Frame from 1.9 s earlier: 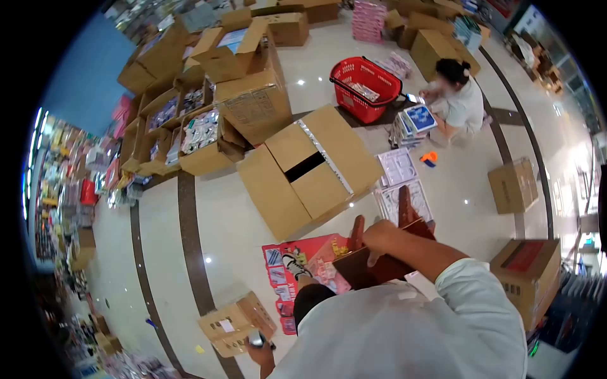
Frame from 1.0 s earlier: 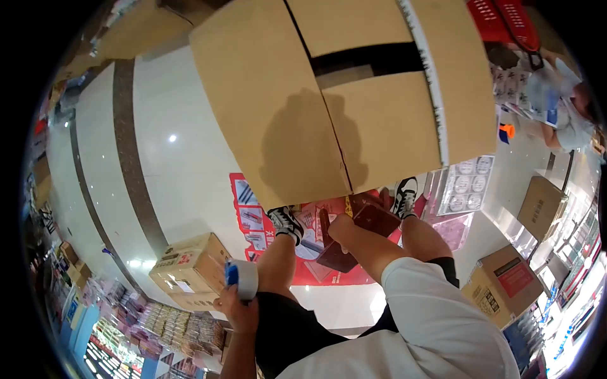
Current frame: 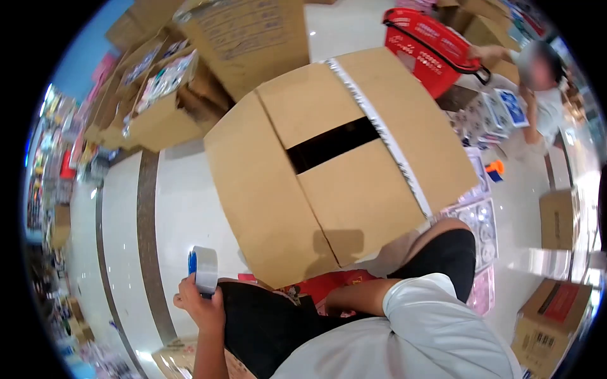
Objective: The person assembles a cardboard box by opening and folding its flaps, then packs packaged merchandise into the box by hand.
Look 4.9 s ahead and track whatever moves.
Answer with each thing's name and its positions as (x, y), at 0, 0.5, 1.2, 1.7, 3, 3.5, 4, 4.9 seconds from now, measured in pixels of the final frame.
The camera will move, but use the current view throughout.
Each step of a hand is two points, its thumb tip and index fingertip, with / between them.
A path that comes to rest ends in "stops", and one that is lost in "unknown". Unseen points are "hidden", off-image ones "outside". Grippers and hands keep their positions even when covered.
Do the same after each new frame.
large brown cardboard box: (337, 156) (337, 156) (337, 156) (337, 156) (329, 143) (332, 140) (295, 143) (280, 209)
clear tape roll with blue dispenser: (202, 268) (198, 283) (205, 324) (190, 203) (211, 196) (214, 203) (229, 203) (128, 240)
left hand: (215, 290)/(194, 274) (212, 296)/(192, 286) (223, 336)/(199, 336) (206, 225)/(181, 201) (216, 216)/(198, 190) (218, 223)/(200, 197) (231, 226)/(219, 197) (138, 238)/(122, 240)
right hand: (334, 313)/(334, 311) (345, 361)/(324, 360) unknown

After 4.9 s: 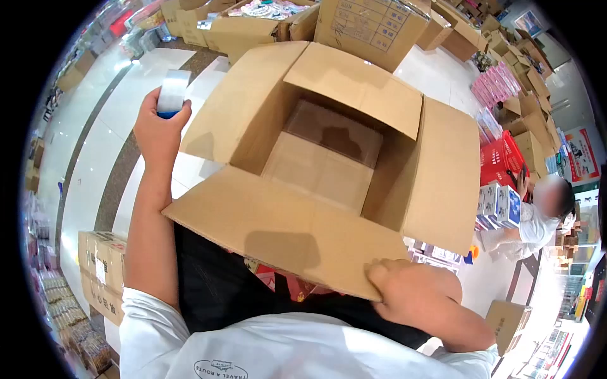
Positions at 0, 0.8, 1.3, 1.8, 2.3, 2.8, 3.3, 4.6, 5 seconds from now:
large brown cardboard box: (324, 166) (334, 157) (324, 185) (320, 180) (324, 187) (326, 181) (328, 157) (325, 164) (339, 145)
clear tape roll with blue dispenser: (173, 95) (236, 139) (264, 152) (230, 157) (234, 170) (237, 160) (234, 162) (226, 163) (255, 124)
left hand: (185, 100)/(166, 92) (230, 161)/(228, 132) (252, 174)/(261, 147) (241, 185)/(229, 163) (240, 199)/(236, 188) (243, 182)/(227, 173) (242, 182)/(227, 168) (237, 185)/(222, 174) (264, 137)/(249, 129)
right hand: (375, 297)/(380, 278) (345, 207)/(354, 187) (328, 270)/(327, 264) (392, 190)/(429, 170) (401, 222)/(403, 222) (408, 176)/(427, 164) (417, 75)/(429, 71) (383, 105)/(393, 106) (399, 104)/(410, 94)

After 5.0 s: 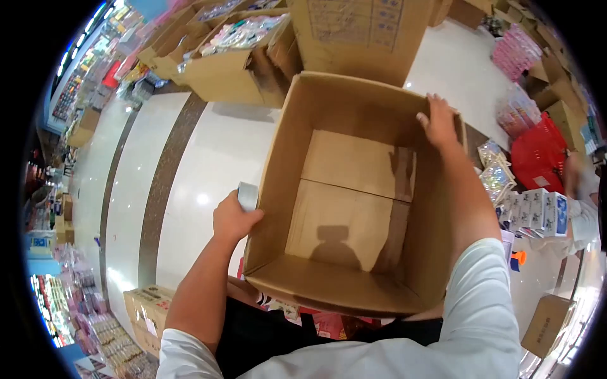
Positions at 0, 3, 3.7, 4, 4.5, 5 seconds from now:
large brown cardboard box: (353, 191) (378, 197) (378, 197) (378, 197) (373, 195) (369, 182)
left hand: (260, 210)/(244, 200) (233, 353)/(221, 351) (320, 285)/(308, 282) (309, 285)/(305, 275) (308, 289)/(311, 268) (315, 292)/(326, 267)
right hand: (420, 115)/(431, 97) (448, 301)/(447, 304) (449, 378)/outside (458, 372)/(461, 375) (447, 318)/(458, 301) (429, 274)/(434, 246)

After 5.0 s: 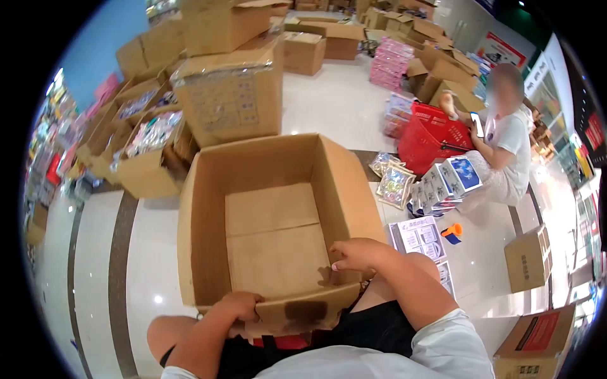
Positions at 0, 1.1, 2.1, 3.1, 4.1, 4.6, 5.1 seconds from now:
large brown cardboard box: (275, 227) (282, 217) (280, 222) (277, 228) (266, 227) (263, 231) (264, 233)
right hand: (334, 270)/(333, 250) (319, 275)/(316, 256) stops

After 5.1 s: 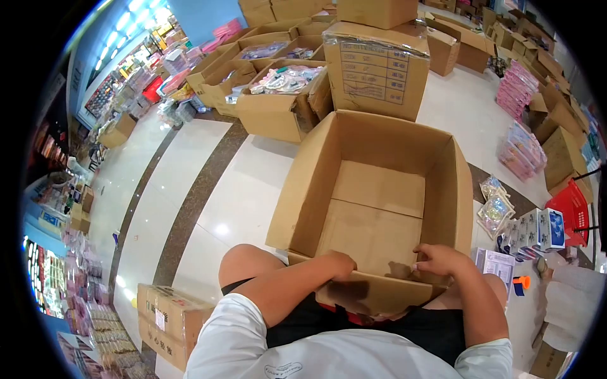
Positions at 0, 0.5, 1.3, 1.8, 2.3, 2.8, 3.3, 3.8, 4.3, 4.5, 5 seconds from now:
large brown cardboard box: (375, 208) (379, 206) (389, 215) (387, 212) (376, 206) (373, 207) (367, 209) (369, 209) (386, 209) stops
right hand: (416, 267)/(419, 251) (416, 257)/(410, 242) (465, 277)/(462, 242) (441, 237)/(452, 240) (447, 239)/(448, 239) (448, 232)/(455, 233) (447, 233)/(454, 235) (448, 235)/(452, 233) (447, 242)/(451, 240) stops

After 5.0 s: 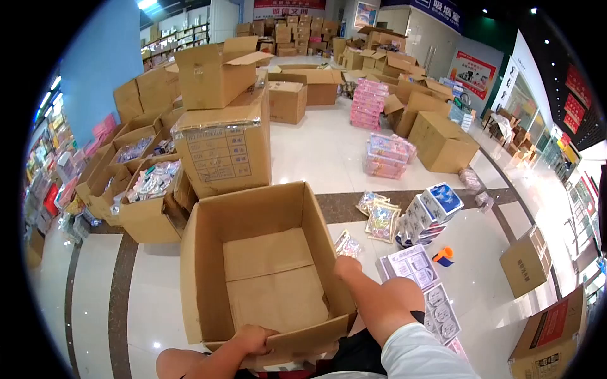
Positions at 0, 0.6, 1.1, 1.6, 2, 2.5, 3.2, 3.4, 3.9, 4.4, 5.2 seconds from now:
large brown cardboard box: (270, 270) (269, 271) (269, 271) (269, 272) (267, 271) (260, 272) (258, 276) (261, 277) (260, 280) (269, 276) (279, 275)
right hand: (337, 271)/(340, 268) (337, 273)/(340, 269) (337, 273)/(340, 269) (335, 274)/(340, 269) (335, 272)/(340, 268) (339, 270)/(342, 265) (338, 270)/(342, 267) (340, 269)/(342, 266) (338, 267)/(343, 263) (334, 270)/(339, 268) (323, 266)/(335, 269)

